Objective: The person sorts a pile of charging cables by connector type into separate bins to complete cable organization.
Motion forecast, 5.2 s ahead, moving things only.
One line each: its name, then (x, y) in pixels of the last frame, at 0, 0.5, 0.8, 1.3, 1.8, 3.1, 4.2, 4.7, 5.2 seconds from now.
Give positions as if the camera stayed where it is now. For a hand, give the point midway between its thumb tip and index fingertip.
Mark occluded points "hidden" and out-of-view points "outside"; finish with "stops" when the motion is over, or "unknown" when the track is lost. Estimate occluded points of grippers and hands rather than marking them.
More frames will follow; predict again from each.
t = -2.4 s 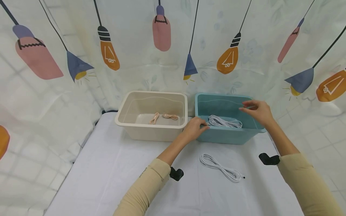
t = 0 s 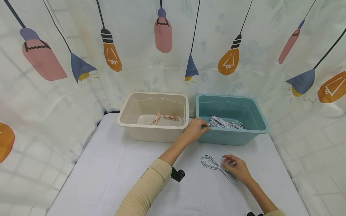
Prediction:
coiled white cable: (222, 169) (222, 169) (222, 168) (222, 167) (225, 163) (233, 152) (237, 133) (236, 118) (235, 109)
right hand: (218, 163) (216, 168) (216, 170) (217, 169) (221, 165) (230, 155) (236, 136) (237, 121) (235, 111)

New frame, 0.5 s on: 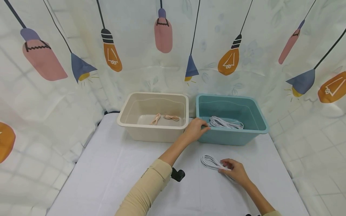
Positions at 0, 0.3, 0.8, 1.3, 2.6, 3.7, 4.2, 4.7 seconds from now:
coiled white cable: (222, 169) (222, 168) (222, 167) (225, 163) (233, 152) (237, 133) (236, 118) (235, 109)
right hand: (216, 169) (216, 170) (217, 169) (221, 165) (230, 155) (236, 136) (237, 121) (235, 111)

